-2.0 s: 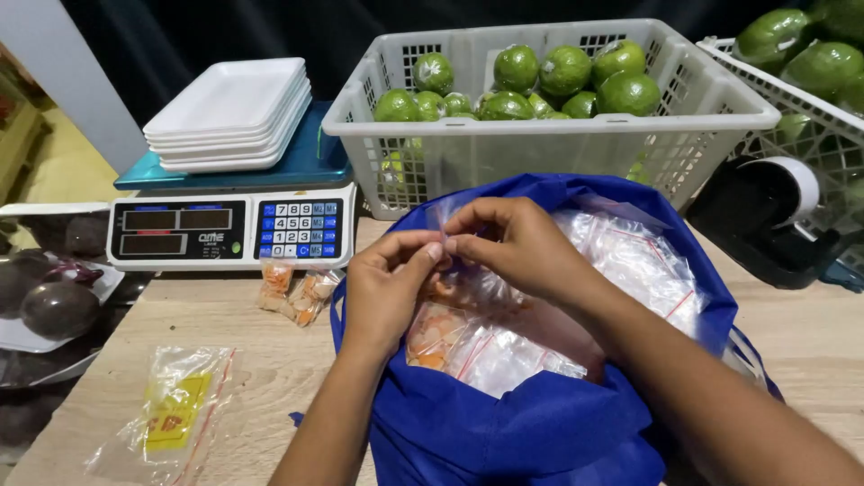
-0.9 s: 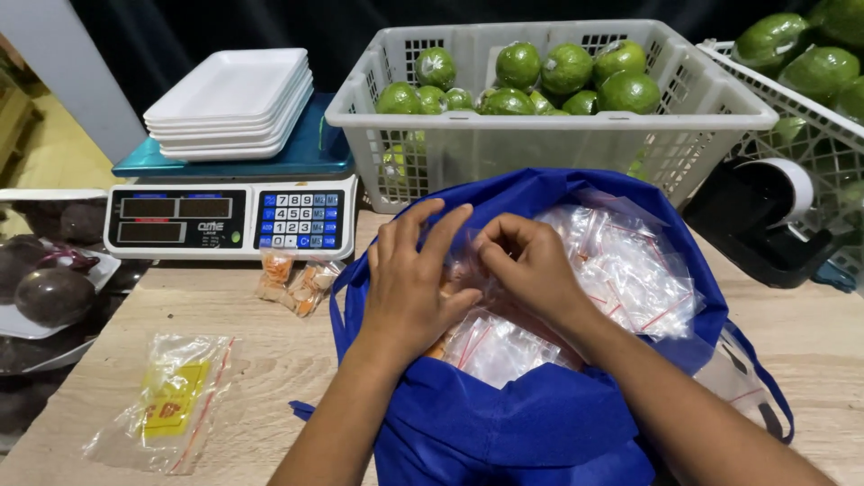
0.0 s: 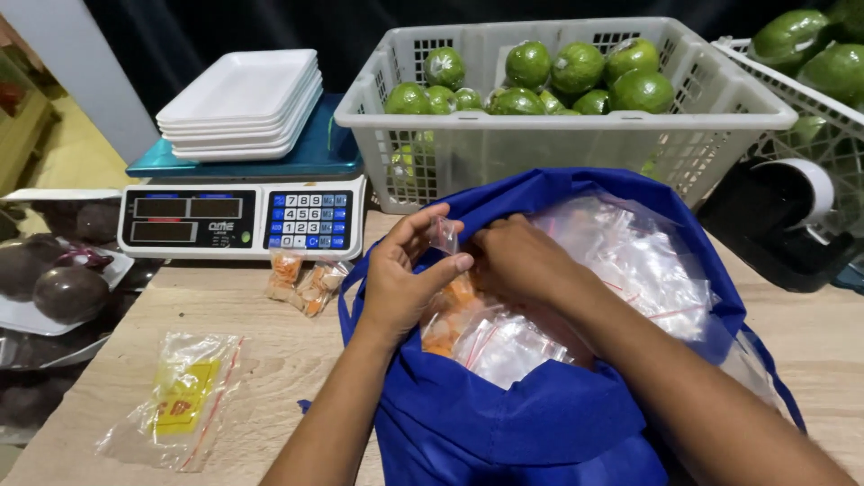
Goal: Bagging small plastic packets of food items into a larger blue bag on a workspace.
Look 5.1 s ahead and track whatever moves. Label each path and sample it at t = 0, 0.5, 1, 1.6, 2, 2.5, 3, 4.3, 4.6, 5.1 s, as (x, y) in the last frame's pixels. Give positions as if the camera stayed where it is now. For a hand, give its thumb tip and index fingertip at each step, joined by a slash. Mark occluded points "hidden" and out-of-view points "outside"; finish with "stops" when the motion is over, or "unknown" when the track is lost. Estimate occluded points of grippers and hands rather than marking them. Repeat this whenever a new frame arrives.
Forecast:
small clear zip packet: (444, 239) (444, 239) (457, 257) (458, 259) (459, 259) (463, 259) (467, 258) (450, 250) (463, 256) (463, 260)
pinch of orange and beige dried food slices: hidden hidden (480, 247) (482, 227) (486, 228) hidden hidden hidden (481, 237) (478, 244)
left hand: (474, 264)/(445, 205) (470, 263)/(443, 208) (486, 280)/(464, 228) (487, 286)/(466, 233) (485, 285)/(463, 234) (487, 285)/(465, 230) (492, 283)/(467, 226) (482, 272)/(459, 218) (490, 285)/(469, 229) (491, 284)/(469, 234)
right hand: (478, 283)/(477, 258) (471, 319)/(466, 307) (479, 254)/(476, 254) (479, 227)/(472, 223) (484, 256)/(484, 254) (468, 250)/(476, 253) (471, 242)/(482, 261) (487, 263)/(479, 258) (494, 238)/(485, 240) (488, 241)/(479, 246)

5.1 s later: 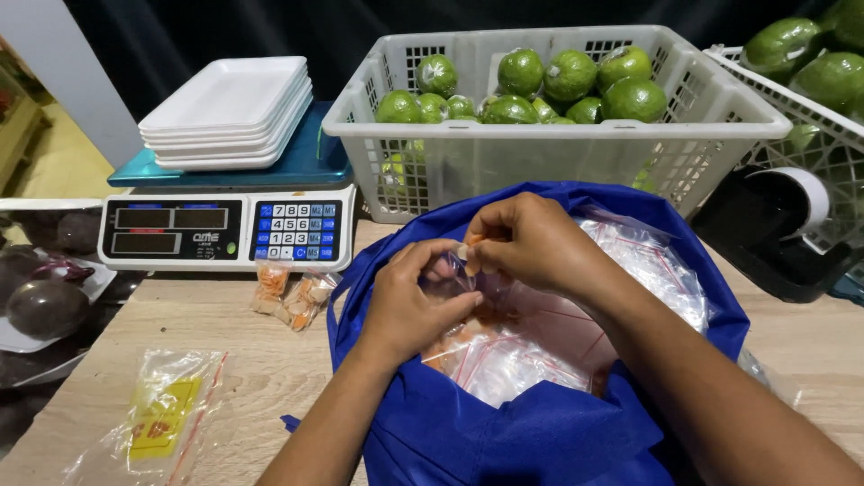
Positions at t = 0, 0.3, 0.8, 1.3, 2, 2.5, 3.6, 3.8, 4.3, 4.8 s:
small clear zip packet: (452, 273) (452, 271) (453, 274) (456, 273) (451, 267) (446, 269) (445, 255) (446, 254) (440, 259) (438, 262)
pinch of orange and beige dried food slices: (467, 257) (468, 257) (470, 254) (463, 272) (456, 266) (448, 269) (444, 253) (445, 250) (441, 254) (434, 277)
left hand: (481, 298)/(458, 246) (478, 294)/(454, 244) (474, 301)/(457, 249) (476, 296)/(454, 248) (474, 289)/(450, 240) (467, 285)/(447, 232) (472, 281)/(433, 216) (474, 281)/(431, 213) (457, 273)/(437, 224) (476, 281)/(436, 219)
right hand: (478, 254)/(468, 259) (484, 254)/(479, 262) (474, 256)/(475, 260) (475, 255)/(464, 250) (478, 249)/(462, 253) (471, 269)/(448, 266) (465, 249)/(454, 247) (468, 245)/(455, 244) (457, 261)/(457, 255) (465, 242)/(469, 242)

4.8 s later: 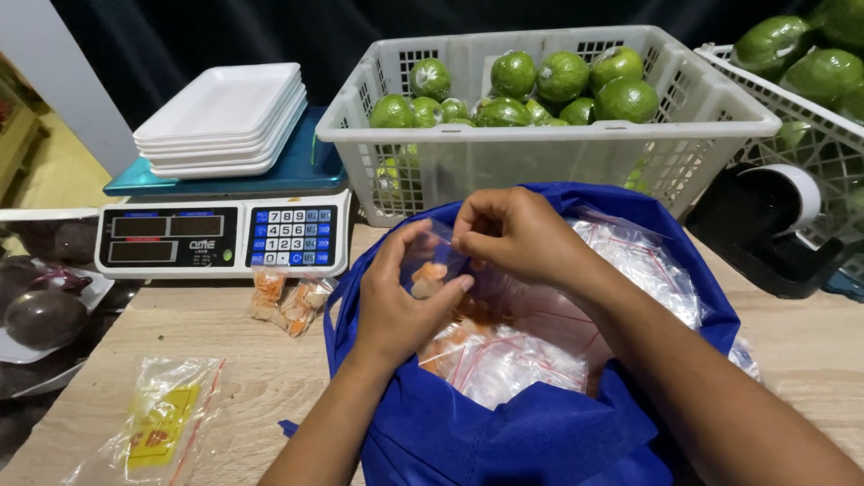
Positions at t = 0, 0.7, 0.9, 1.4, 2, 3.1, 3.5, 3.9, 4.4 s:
small clear zip packet: (432, 265) (424, 264) (416, 262) (410, 260) (434, 268) (436, 272) (431, 269) (415, 259) (419, 261)
pinch of orange and beige dried food slices: hidden hidden hidden hidden (463, 246) (436, 275) (429, 273) hidden hidden
left hand: (469, 283)/(429, 222) (450, 278)/(423, 231) (446, 265)/(418, 229) (439, 259)/(410, 226) (461, 282)/(437, 228) (466, 284)/(446, 235) (458, 276)/(436, 231) (442, 260)/(417, 224) (444, 263)/(421, 227)
right hand: (458, 244)/(462, 244) (442, 248)/(444, 256) (460, 240)/(467, 247) (455, 339)/(461, 324) (463, 242)/(455, 237) (454, 244)/(445, 238) (462, 238)/(456, 237) (450, 337)/(445, 324) (456, 331)/(458, 325)

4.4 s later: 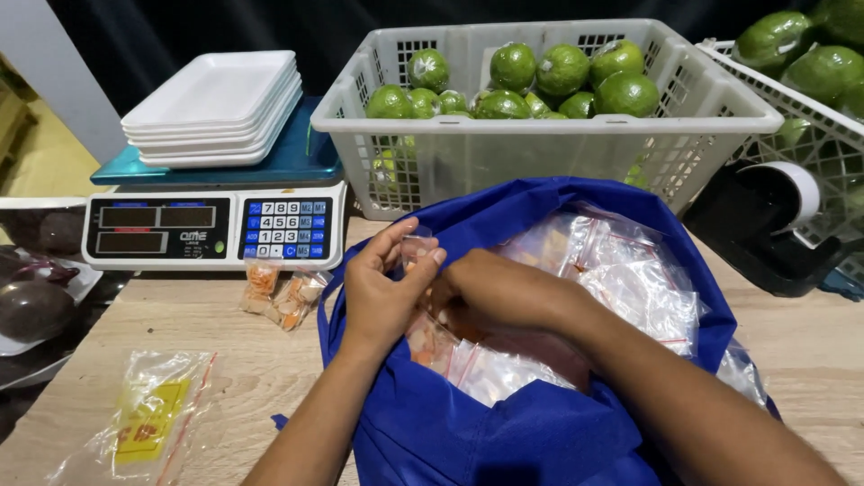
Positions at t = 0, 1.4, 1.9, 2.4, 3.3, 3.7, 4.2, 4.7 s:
small clear zip packet: (416, 255) (430, 266) (430, 265) (430, 265) (411, 253) (412, 256) (427, 261) (432, 264)
pinch of orange and beige dried food slices: hidden (446, 232) (446, 228) (446, 235) (408, 246) (413, 250) (426, 257) hidden
left hand: (441, 257)/(418, 220) (463, 278)/(445, 226) (462, 275)/(444, 224) (464, 276)/(446, 226) (435, 251)/(415, 217) (441, 258)/(426, 222) (455, 273)/(440, 229) (465, 282)/(450, 229)
right hand: (453, 327)/(455, 320) (443, 241)/(437, 239) (439, 242)/(436, 232) (446, 242)/(439, 230) (451, 313)/(441, 309) (457, 339)/(453, 331) (461, 247)/(453, 240) (451, 245)/(446, 244)

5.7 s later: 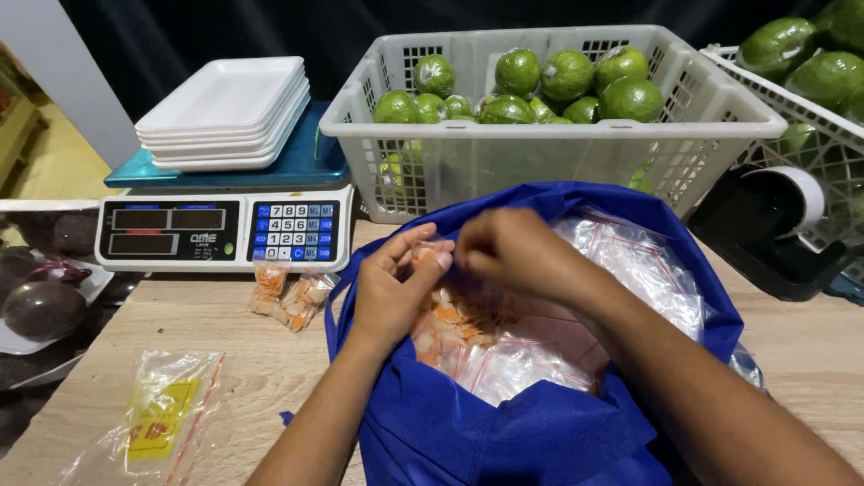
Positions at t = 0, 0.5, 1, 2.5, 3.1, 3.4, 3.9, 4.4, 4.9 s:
left hand: (448, 260)/(436, 226) (450, 263)/(432, 225) (449, 270)/(435, 226) (466, 287)/(459, 232) (460, 283)/(446, 230) (453, 291)/(446, 230) (451, 277)/(441, 226) (442, 258)/(420, 226) (442, 256)/(429, 226)
right hand: (462, 262)/(455, 258) (465, 345)/(467, 337) (469, 301)/(463, 297) (445, 260)/(450, 251) (474, 263)/(447, 263) (460, 290)/(440, 286) (445, 250)/(435, 252) (455, 338)/(455, 329) (452, 333)/(456, 328)

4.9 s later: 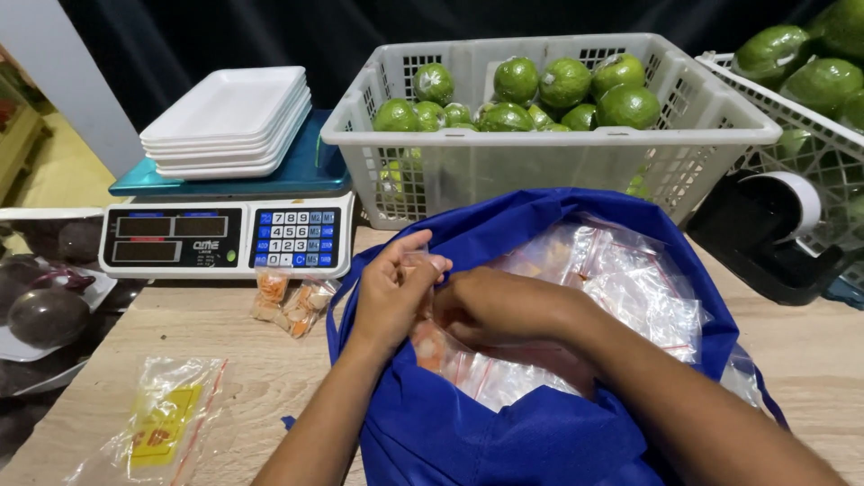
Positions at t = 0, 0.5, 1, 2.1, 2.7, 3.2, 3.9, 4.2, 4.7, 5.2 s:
small clear zip packet: (416, 267) (419, 273) (441, 281) (446, 284) (445, 283) (439, 280) (449, 262) (453, 257) (447, 249) (337, 201)
left hand: (442, 261)/(430, 231) (450, 271)/(436, 232) (470, 298)/(460, 237) (468, 304)/(466, 242) (468, 300)/(466, 237) (455, 299)/(447, 230) (471, 304)/(463, 246) (461, 290)/(458, 246) (453, 278)/(448, 244) (355, 230)/(342, 212)
right hand: (452, 338)/(457, 333) (464, 342)/(461, 341) (461, 257)/(459, 255) (466, 260)/(471, 264) (458, 254)/(452, 255) (460, 278)/(450, 279) (458, 230)/(456, 230) (464, 222)/(463, 222) (476, 207)/(467, 197) (476, 206)/(467, 200)

